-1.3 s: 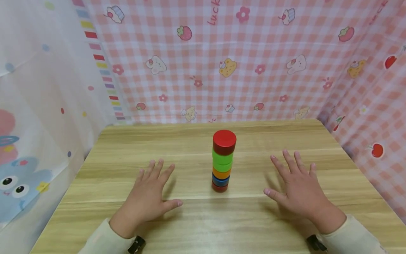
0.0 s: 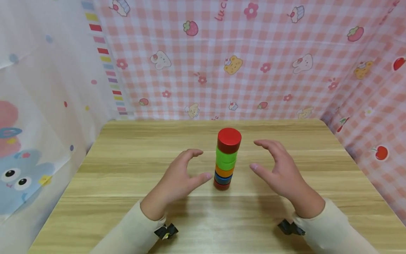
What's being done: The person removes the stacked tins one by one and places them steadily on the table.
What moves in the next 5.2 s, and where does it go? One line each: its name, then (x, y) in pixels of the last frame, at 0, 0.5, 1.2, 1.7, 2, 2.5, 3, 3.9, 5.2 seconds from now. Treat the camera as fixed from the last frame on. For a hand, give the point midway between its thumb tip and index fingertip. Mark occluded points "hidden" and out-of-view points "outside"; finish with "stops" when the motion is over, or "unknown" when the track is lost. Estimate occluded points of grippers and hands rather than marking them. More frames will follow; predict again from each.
red round tin: (229, 140) (229, 140) (229, 140) (229, 140) (229, 140) (229, 140) (232, 138) (246, 128) (239, 142)
left hand: (206, 161) (213, 157) (218, 150) (223, 148) (226, 146) (229, 146) stops
right hand: (249, 151) (244, 145) (240, 138) (237, 132) (235, 133) (229, 137) (229, 137) (243, 127) (235, 142)

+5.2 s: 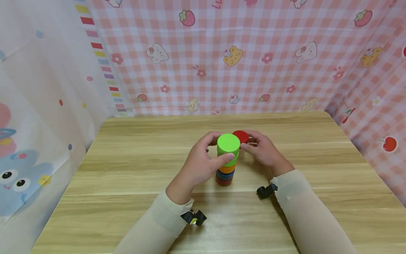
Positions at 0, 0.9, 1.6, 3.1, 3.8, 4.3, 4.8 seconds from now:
red round tin: (240, 138) (241, 142) (241, 146) (240, 149) stops
right hand: (237, 137) (235, 142) (230, 148) (241, 127) (225, 139) (222, 143) (223, 142)

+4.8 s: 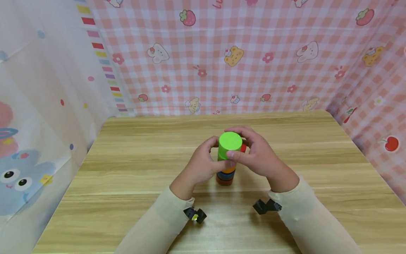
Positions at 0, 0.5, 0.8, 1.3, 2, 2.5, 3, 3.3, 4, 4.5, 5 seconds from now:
green round tin: (230, 143) (241, 136) (246, 133) (253, 128) (258, 128) (259, 131) (258, 135) (259, 138) (258, 142) (258, 145) (258, 146)
right hand: (224, 142) (233, 134) (239, 130) (247, 126) (251, 125) (252, 128) (252, 132) (252, 135) (252, 139) (251, 142) (252, 144)

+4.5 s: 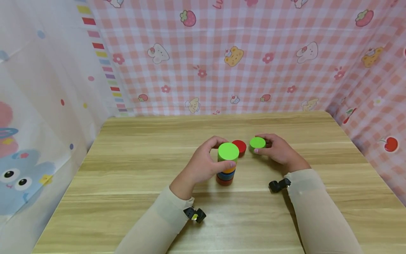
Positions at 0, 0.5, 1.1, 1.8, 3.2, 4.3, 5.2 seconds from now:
green round tin: (228, 152) (228, 152) (228, 152) (228, 152) (228, 152) (228, 153) (236, 147)
right hand: (251, 143) (252, 144) (254, 135) (247, 129) (230, 142) (224, 153) (231, 146)

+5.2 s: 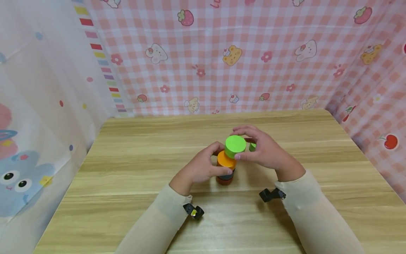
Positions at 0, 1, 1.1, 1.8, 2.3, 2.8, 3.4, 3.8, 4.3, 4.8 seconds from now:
green round tin: (235, 146) (246, 138) (247, 137) (256, 134) (263, 131) (269, 130) (274, 132) (275, 132) (278, 134) (279, 137)
right hand: (230, 145) (241, 137) (242, 136) (250, 132) (257, 129) (262, 129) (268, 130) (269, 130) (271, 132) (272, 135)

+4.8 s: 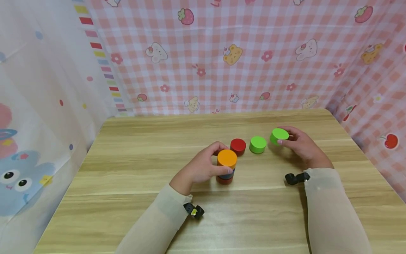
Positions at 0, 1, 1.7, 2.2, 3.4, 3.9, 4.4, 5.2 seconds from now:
right hand: (273, 134) (270, 139) (271, 141) (273, 133) (258, 127) (244, 134) (234, 143) (225, 156)

